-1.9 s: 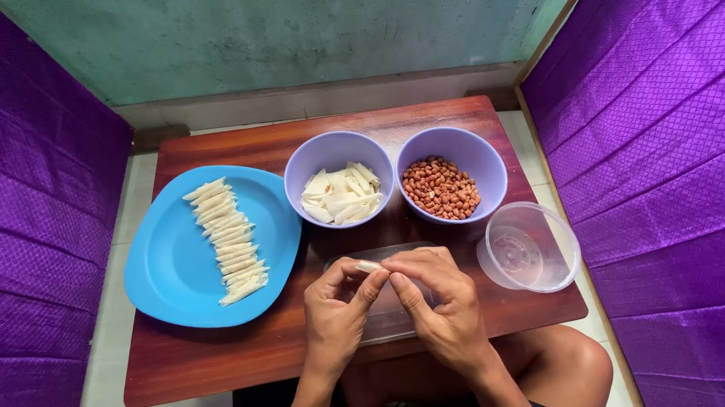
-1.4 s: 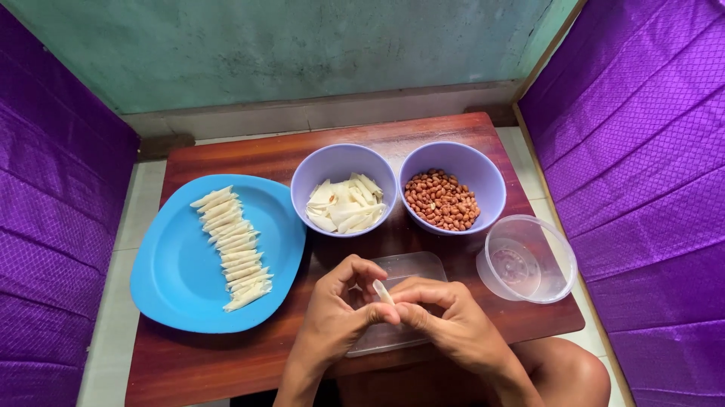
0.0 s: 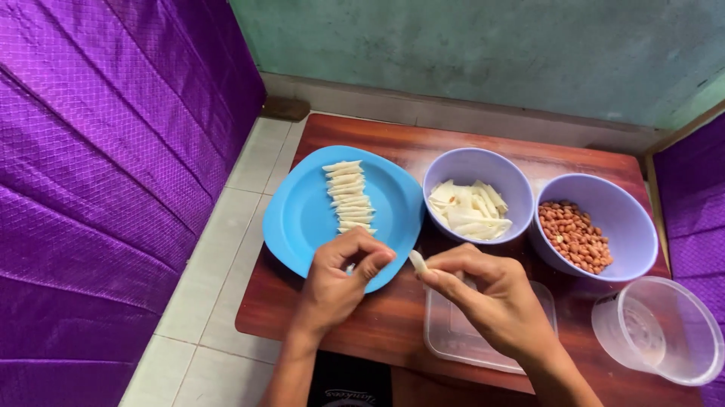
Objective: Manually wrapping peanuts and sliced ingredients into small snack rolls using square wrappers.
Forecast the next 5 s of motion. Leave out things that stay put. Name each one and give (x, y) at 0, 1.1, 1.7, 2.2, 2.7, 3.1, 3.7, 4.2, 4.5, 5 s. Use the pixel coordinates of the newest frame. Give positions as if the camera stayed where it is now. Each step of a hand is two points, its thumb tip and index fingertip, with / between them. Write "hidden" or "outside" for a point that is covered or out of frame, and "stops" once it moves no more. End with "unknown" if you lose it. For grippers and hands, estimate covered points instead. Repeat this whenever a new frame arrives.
small white snack roll: (418, 262) (341, 189) stops
left hand: (389, 254)/(390, 262) (330, 195)/(336, 191) (333, 194)/(335, 189) (333, 193)/(333, 185) (338, 198)/(341, 192) stops
right hand: (427, 278)/(421, 278) (352, 190)/(359, 195) (357, 185)/(363, 191) (376, 193)/(377, 203) (356, 193)/(357, 198) stops

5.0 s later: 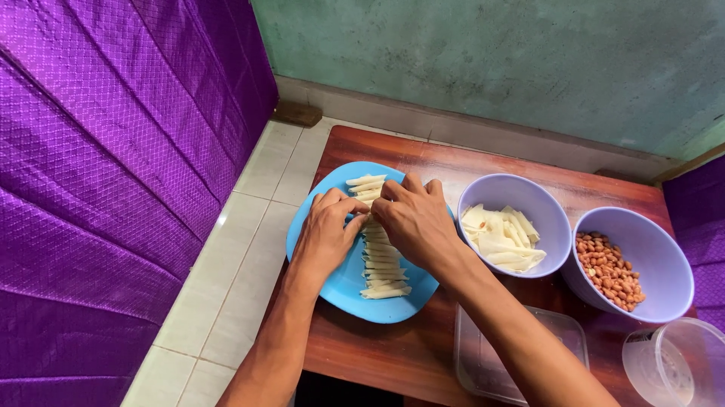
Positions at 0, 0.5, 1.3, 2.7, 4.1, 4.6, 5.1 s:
white square wrapper: hidden hidden hidden hidden hidden (497, 241) (536, 211)
left hand: (365, 216)/(370, 211) (364, 213)/(368, 208) (504, 313)/(515, 293) (508, 342)/(470, 364) (507, 216)/(514, 210) (496, 228)/(501, 227) (533, 218)/(529, 207)
right hand: (381, 213)/(387, 216) (388, 218)/(388, 215) (552, 310)/(547, 295) (556, 320)/(554, 304) (541, 262)/(526, 266) (574, 213)/(557, 216) (546, 212)/(540, 199)

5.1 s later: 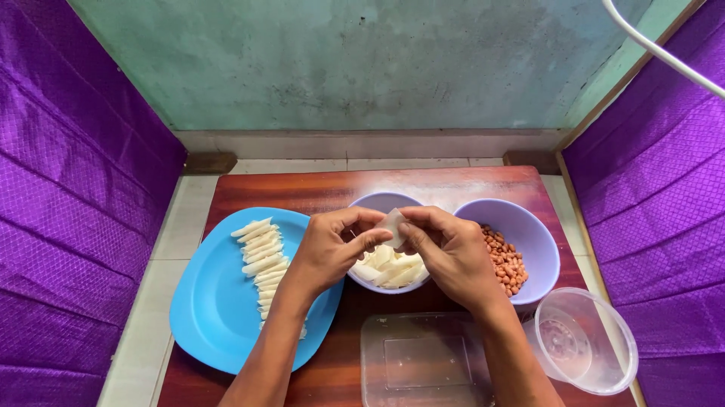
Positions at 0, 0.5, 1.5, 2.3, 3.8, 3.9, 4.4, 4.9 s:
left hand: (391, 235)/(389, 223) (371, 217)/(380, 216) (388, 228)/(393, 220) (396, 243)/(397, 221) (398, 235)/(389, 241) (397, 230)/(392, 242) (386, 226)/(387, 237) (390, 234)/(387, 213)
right hand: (400, 227)/(394, 215) (410, 225)/(402, 218) (399, 236)/(395, 217) (403, 244)/(401, 229) (396, 238)/(392, 226) (398, 235)/(393, 225) (397, 237)/(390, 235) (403, 234)/(396, 223)

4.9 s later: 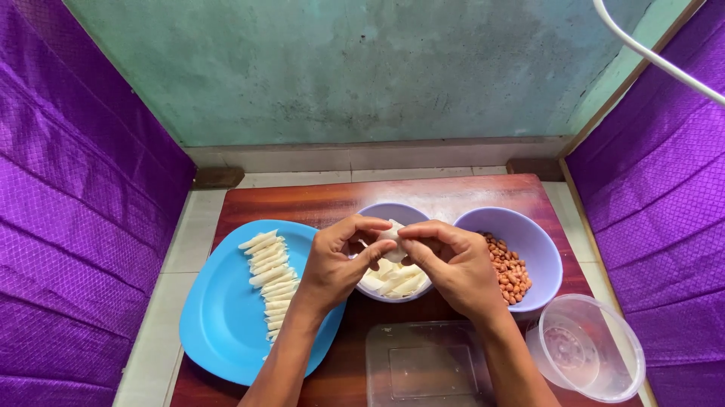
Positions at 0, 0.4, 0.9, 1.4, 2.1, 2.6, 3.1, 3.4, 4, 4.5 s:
white square wrapper: (393, 240) (393, 237) (398, 241) (391, 245) (411, 273) (428, 386) (427, 367) (431, 362) stops
left hand: (394, 244)/(391, 223) (390, 241)/(386, 213) (374, 228)/(385, 211) (385, 240)/(379, 207) (386, 238)/(392, 219) (416, 378)/(424, 371) (444, 339)/(451, 326) (464, 263)/(456, 260) (467, 275)/(460, 273) (468, 274)/(462, 273)
right hand: (406, 244)/(400, 233) (402, 246)/(402, 223) (409, 245)/(407, 241) (421, 236)/(399, 236) (432, 276)/(426, 263) (446, 384)/(444, 372) (456, 375)/(449, 361) (516, 283)/(505, 271) (493, 252)/(483, 247) (487, 262)/(480, 258)

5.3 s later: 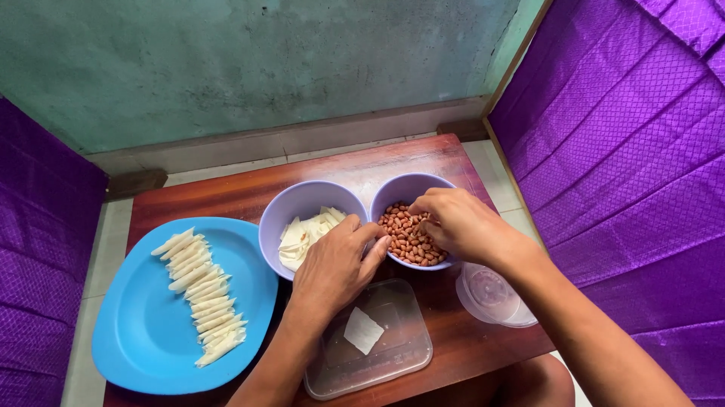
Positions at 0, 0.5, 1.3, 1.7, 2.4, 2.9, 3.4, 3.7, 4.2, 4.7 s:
left hand: (387, 239)/(384, 241) (387, 239)/(385, 239) (387, 239)/(383, 241) (386, 238)/(384, 236) (358, 340)/(359, 337) (357, 353)/(360, 343) (357, 351)/(360, 339) (361, 346)/(361, 337) stops
right hand: (426, 221)/(417, 218) (430, 209)/(426, 210) (427, 220)/(424, 221) (425, 223)/(424, 222) (382, 348)/(369, 342) (371, 350)/(367, 342) (371, 345)/(369, 334) (370, 343)/(369, 335) (371, 344)/(368, 334) (375, 353)/(365, 341)

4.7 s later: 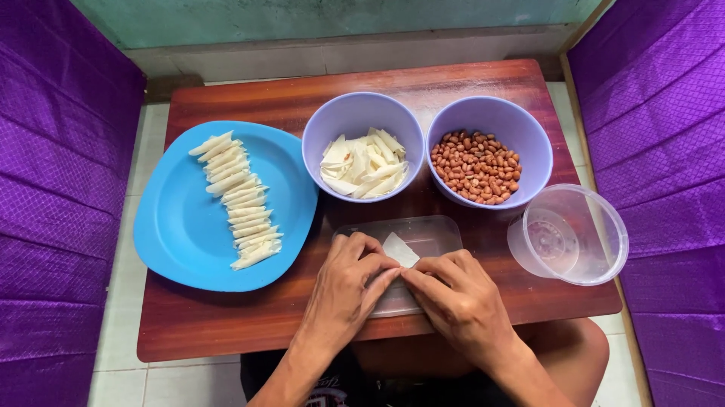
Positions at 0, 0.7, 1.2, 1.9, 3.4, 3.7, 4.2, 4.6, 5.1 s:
white square wrapper: (400, 253) (393, 250) (389, 246) (389, 246) (388, 246) (388, 246) (386, 248) (381, 251) (392, 240)
left hand: (398, 271)/(396, 266) (389, 272)/(392, 260) (391, 268)/(390, 261) (389, 265)/(387, 257) (385, 262)/(385, 248) (386, 261)/(384, 254) (386, 259)/(383, 252) (384, 257)/(382, 245) (391, 255)/(393, 252)
right hand: (412, 282)/(403, 268) (401, 265)/(404, 262) (398, 262)/(401, 259) (397, 262)/(397, 255) (398, 261)/(393, 252) (396, 259)/(395, 251) (394, 257)/(396, 253) (393, 253)/(394, 247) (399, 249)/(395, 248)

